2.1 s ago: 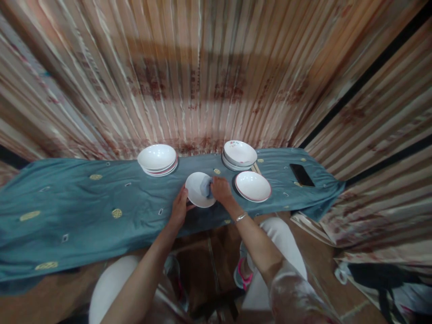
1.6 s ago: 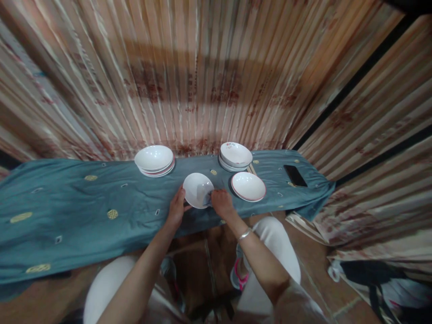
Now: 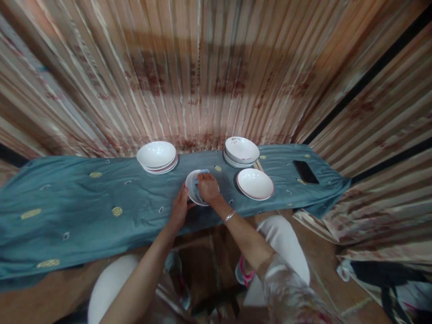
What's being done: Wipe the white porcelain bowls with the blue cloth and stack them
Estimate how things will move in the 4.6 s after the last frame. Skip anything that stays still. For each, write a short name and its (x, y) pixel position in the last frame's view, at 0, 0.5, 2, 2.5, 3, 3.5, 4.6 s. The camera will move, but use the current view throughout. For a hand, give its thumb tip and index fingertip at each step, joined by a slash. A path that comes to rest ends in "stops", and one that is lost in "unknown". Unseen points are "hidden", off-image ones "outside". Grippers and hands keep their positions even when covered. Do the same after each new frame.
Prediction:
blue cloth: (198, 184) (208, 199) (203, 203) (217, 215) (225, 207) (223, 187) (205, 171)
left hand: (187, 187)/(188, 181) (187, 187)/(189, 182) (186, 187)/(188, 182) (185, 187)/(187, 183) (182, 192)/(178, 185) (204, 205)/(205, 197) (202, 186)/(203, 188)
right hand: (199, 181)/(197, 179) (206, 197)/(202, 196) (203, 199)/(199, 199) (217, 202)/(213, 201) (228, 195)/(222, 195) (224, 177)/(221, 177) (201, 188)/(197, 173)

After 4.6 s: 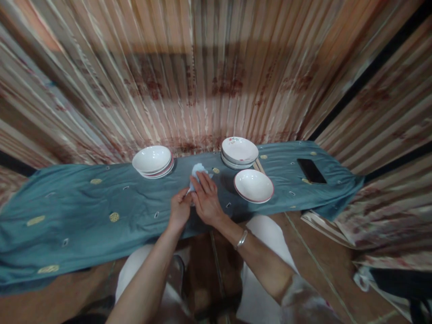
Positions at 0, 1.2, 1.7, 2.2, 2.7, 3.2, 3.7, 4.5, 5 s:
white porcelain bowl with red flower: (198, 186) (200, 185) (196, 183) (195, 181) (192, 181) (190, 182) stops
blue cloth: (198, 175) (213, 194) (205, 198) (203, 203) (200, 187) (196, 179) (182, 178) (182, 190) (187, 180)
left hand: (195, 191)/(197, 193) (194, 185)/(192, 186) (192, 180)/(191, 180) (193, 180)/(191, 182) (191, 181)/(189, 182) (191, 182)/(189, 180) (174, 178)/(183, 177) (170, 177)/(180, 179) (179, 181)/(184, 181)
right hand: (194, 193)/(190, 177) (213, 176)/(205, 178) (213, 180)/(197, 179) (203, 186)/(198, 191) (200, 199)/(196, 186) (198, 187)/(195, 172) (189, 195)/(176, 182) (194, 206)/(178, 198) (189, 193)/(183, 178)

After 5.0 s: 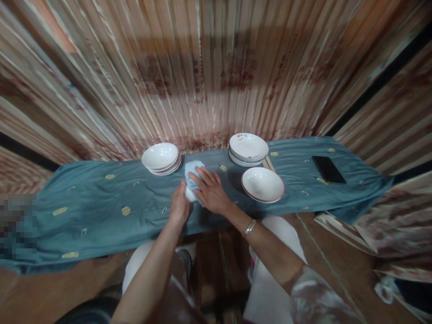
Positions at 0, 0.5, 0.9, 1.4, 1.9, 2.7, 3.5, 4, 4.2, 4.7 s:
white porcelain bowl with red flower: (194, 181) (196, 183) (195, 182) (193, 178) (194, 177) (200, 180) (205, 187) (202, 180) stops
blue cloth: (193, 177) (202, 175) (209, 176) (212, 184) (199, 195) (217, 181) (209, 170) (220, 179) (218, 185) (210, 195)
left hand: (185, 178)/(190, 177) (193, 183)/(193, 180) (191, 182)/(191, 181) (184, 176)/(186, 173) (187, 176)/(189, 175) (193, 182)/(194, 179) (202, 184)/(203, 182) (191, 179)/(193, 178) (191, 178)/(193, 176) (193, 176)/(196, 174)
right hand: (195, 190)/(189, 174) (202, 172)/(198, 164) (207, 170)/(204, 170) (209, 173)/(207, 180) (203, 189)/(204, 195) (216, 173)/(212, 173) (213, 175)/(205, 164) (219, 171)/(214, 172) (218, 174)/(214, 176) (213, 183)/(209, 185)

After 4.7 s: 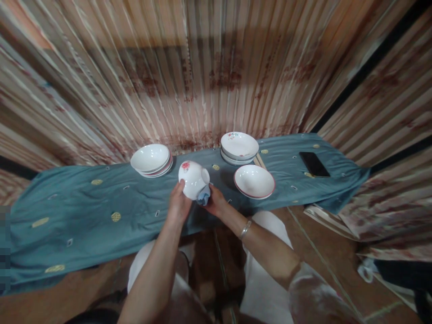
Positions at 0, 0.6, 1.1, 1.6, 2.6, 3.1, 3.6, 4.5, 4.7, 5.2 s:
white porcelain bowl with red flower: (194, 180) (196, 182) (188, 181) (195, 182) (189, 185) (187, 188) (185, 192) (187, 192) (185, 192) (189, 190)
blue cloth: (203, 195) (213, 186) (202, 186) (198, 175) (205, 186) (202, 189) (195, 187) (199, 181) (197, 186) (206, 185)
left hand: (185, 177)/(188, 175) (199, 190)/(194, 178) (196, 186)/(190, 178) (201, 188)/(198, 181) (189, 186)/(186, 181) (180, 188)/(180, 178) (179, 183)/(180, 183) (180, 182)/(180, 184) (178, 182)/(179, 185) (182, 180)/(181, 186)
right hand: (206, 184)/(202, 185) (212, 173)/(207, 179) (199, 190)/(201, 176) (202, 185)/(195, 173) (206, 180)/(205, 185) (205, 185)/(200, 181) (198, 192)/(192, 181) (201, 193)/(194, 183) (200, 197)/(192, 188) (208, 196)/(202, 185)

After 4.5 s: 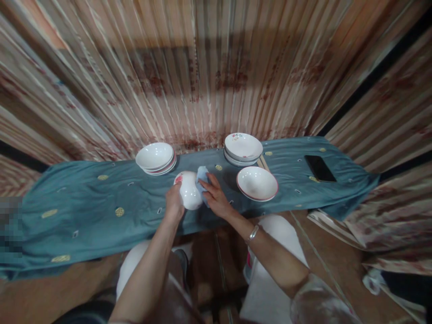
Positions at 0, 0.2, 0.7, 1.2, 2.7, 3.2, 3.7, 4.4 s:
white porcelain bowl with red flower: (189, 190) (188, 190) (191, 189) (190, 189) (199, 186) (200, 184) stops
blue cloth: (202, 180) (200, 184) (209, 184) (204, 184) (216, 180) (213, 195) (207, 199) (215, 186)
left hand: (183, 180)/(183, 182) (181, 180)/(182, 183) (185, 178)/(184, 184) (185, 179)/(185, 183) (188, 174)/(193, 178) (191, 174)/(196, 184) (196, 176)/(200, 184) (198, 177)/(201, 187)
right hand: (204, 192)/(196, 181) (202, 195)/(194, 187) (210, 195)/(204, 184) (206, 191)/(199, 182) (210, 172)/(207, 177) (204, 184)/(199, 180) (201, 193)/(201, 193) (215, 191)/(212, 182)

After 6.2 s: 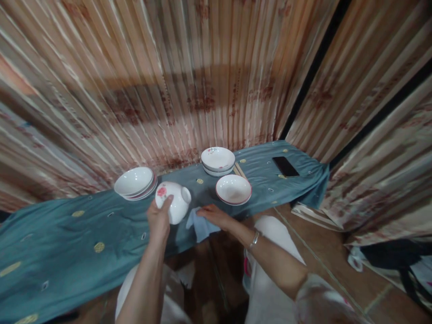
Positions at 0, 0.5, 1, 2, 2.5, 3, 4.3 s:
white porcelain bowl with red flower: (173, 202) (209, 185) (232, 183) (232, 185) (231, 189) stops
blue cloth: (201, 224) (249, 196) (255, 201) (255, 203) (242, 205) (176, 220) (163, 216)
white porcelain bowl: (134, 181) (134, 181) (134, 181) (134, 181) (134, 181) (134, 181) (151, 194)
left hand: (172, 195)/(168, 192) (220, 197)/(222, 194) (242, 197)/(242, 197) (244, 202)/(239, 200) (214, 209)/(215, 197) (146, 202)/(142, 196) (136, 204)/(148, 199)
right hand: (197, 213)/(203, 220) (242, 178)/(237, 182) (250, 183)/(246, 178) (248, 187)/(247, 181) (236, 189)/(233, 186) (173, 212)/(162, 209) (158, 211)/(156, 209)

